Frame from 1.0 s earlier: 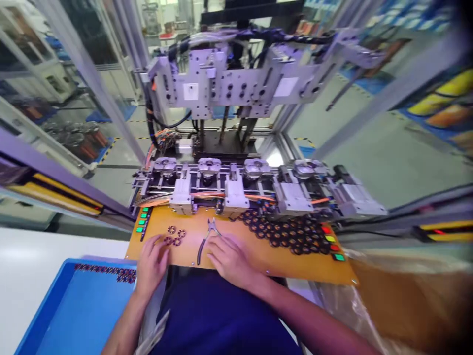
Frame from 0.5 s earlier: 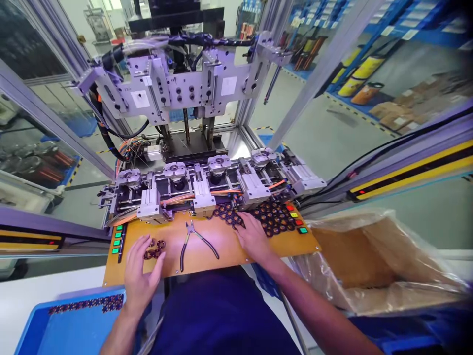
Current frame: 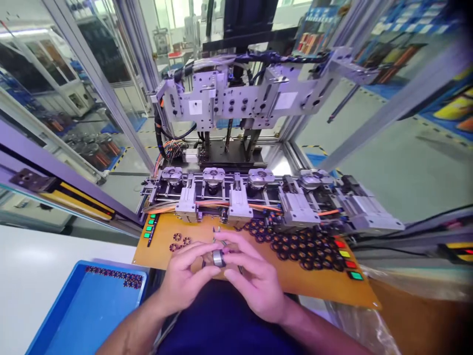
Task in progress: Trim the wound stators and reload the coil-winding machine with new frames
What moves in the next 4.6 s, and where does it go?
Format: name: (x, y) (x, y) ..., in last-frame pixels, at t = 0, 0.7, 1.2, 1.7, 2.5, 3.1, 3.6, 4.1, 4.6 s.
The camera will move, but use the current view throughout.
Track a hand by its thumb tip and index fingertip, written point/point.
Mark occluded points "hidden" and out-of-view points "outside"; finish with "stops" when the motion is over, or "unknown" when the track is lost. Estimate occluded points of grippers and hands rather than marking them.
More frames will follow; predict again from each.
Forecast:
black unwound stator frame: (218, 258) (174, 170) (170, 172) (169, 173) (167, 173) (175, 169) stops
black unwound stator frame: hidden hidden hidden hidden hidden hidden hidden (232, 257) (212, 241)
left hand: (218, 267)/(223, 247) (176, 249)/(164, 233) (178, 249)/(167, 234) (179, 248)/(168, 233) (168, 190)/(167, 177) (179, 182)/(174, 167) (203, 245)/(205, 231) (227, 264)/(232, 249) (214, 250)/(217, 236)
right hand: (224, 269)/(217, 263) (176, 175)/(174, 179) (170, 177)/(171, 175) unknown

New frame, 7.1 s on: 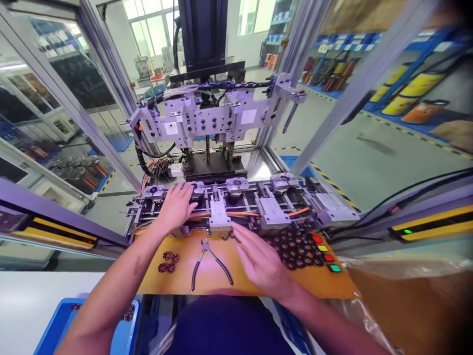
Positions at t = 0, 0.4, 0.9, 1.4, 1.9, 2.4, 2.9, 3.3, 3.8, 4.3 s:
black unwound stator frame: hidden hidden (248, 271) (219, 273) (234, 195) (238, 180) stops
left hand: (194, 203)/(193, 188) (202, 200)/(198, 184) (230, 283)/(234, 265) (219, 285)/(222, 264) (174, 261)/(168, 246) (159, 263)/(147, 252) (160, 262)/(148, 252) (160, 261)/(149, 252) (163, 266)/(147, 252) (205, 272)/(209, 259)
right hand: (243, 247)/(232, 230) (282, 271)/(273, 259) (256, 275)/(248, 274) (225, 279)/(221, 283) (236, 200)/(233, 205) (241, 180)/(236, 183) (240, 181)/(237, 184) (252, 188)/(236, 186) (294, 249)/(287, 240) (277, 266)/(270, 265)

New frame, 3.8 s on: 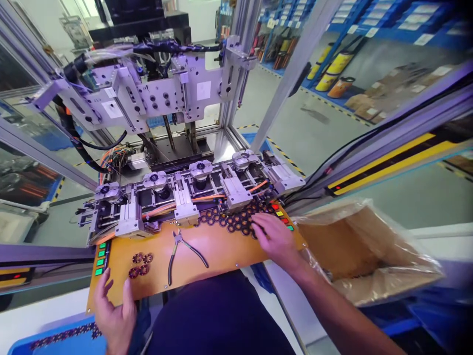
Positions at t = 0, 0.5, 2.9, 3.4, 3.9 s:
black unwound stator frame: hidden (238, 243) (247, 151) (244, 151) (243, 153)
left hand: (129, 278)/(106, 269) (173, 273)/(175, 259) unknown
right hand: (255, 225)/(248, 218) (242, 246)/(236, 246) (260, 151)/(243, 151) (259, 160)/(242, 157) (290, 172)/(283, 163)

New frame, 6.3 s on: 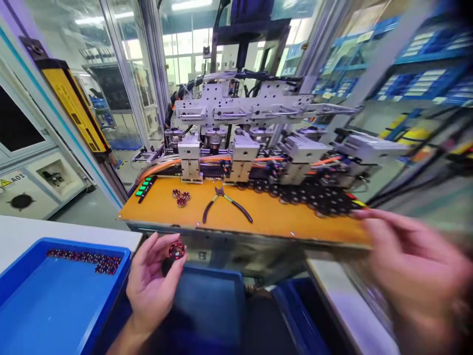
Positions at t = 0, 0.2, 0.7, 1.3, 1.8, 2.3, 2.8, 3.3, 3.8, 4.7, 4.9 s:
stator wound with red copper wire: (177, 250) outside outside outside outside outside outside outside outside outside outside
left hand: (181, 255)/(154, 232) outside/(175, 338) outside outside/(226, 331) outside/(233, 347) outside outside outside outside outside outside

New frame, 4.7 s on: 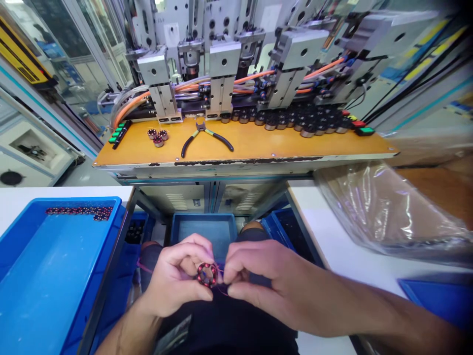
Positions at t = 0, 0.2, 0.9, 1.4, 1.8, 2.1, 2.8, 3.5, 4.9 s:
stator wound with red copper wire: (207, 275) (206, 278) (212, 275) (214, 262) (214, 279) (218, 273) (222, 272) (219, 258) (220, 253)
left hand: (216, 307)/(213, 265) (208, 309)/(213, 266) (221, 305)/(219, 265) (211, 273)/(214, 252) (196, 314)/(190, 278) (207, 285)/(219, 263) (208, 273)/(221, 263) (208, 254)/(229, 266) (207, 260)/(208, 250)
right hand: (227, 281)/(233, 290) (237, 279)/(226, 269) (227, 275)/(222, 279) (232, 265)/(228, 274) (231, 272)/(229, 277) (228, 271)/(229, 276) unknown

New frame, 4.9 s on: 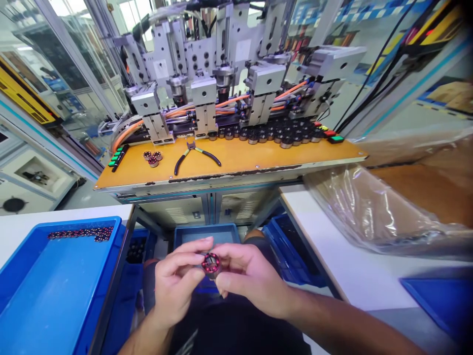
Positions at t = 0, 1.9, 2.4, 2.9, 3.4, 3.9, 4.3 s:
cutting pliers with black and green handles: (194, 153) (194, 153) (185, 155) (208, 164) (234, 250) (229, 281) (227, 281)
stator wound with red copper wire: (211, 264) (198, 279) (166, 259) (159, 260) (169, 258) (183, 255) (183, 256)
left hand: (201, 272)/(201, 262) (206, 288)/(211, 273) (166, 270)/(168, 264) (162, 269)/(163, 262) (172, 268)/(174, 258) (182, 268)/(186, 257) (183, 268)/(186, 258)

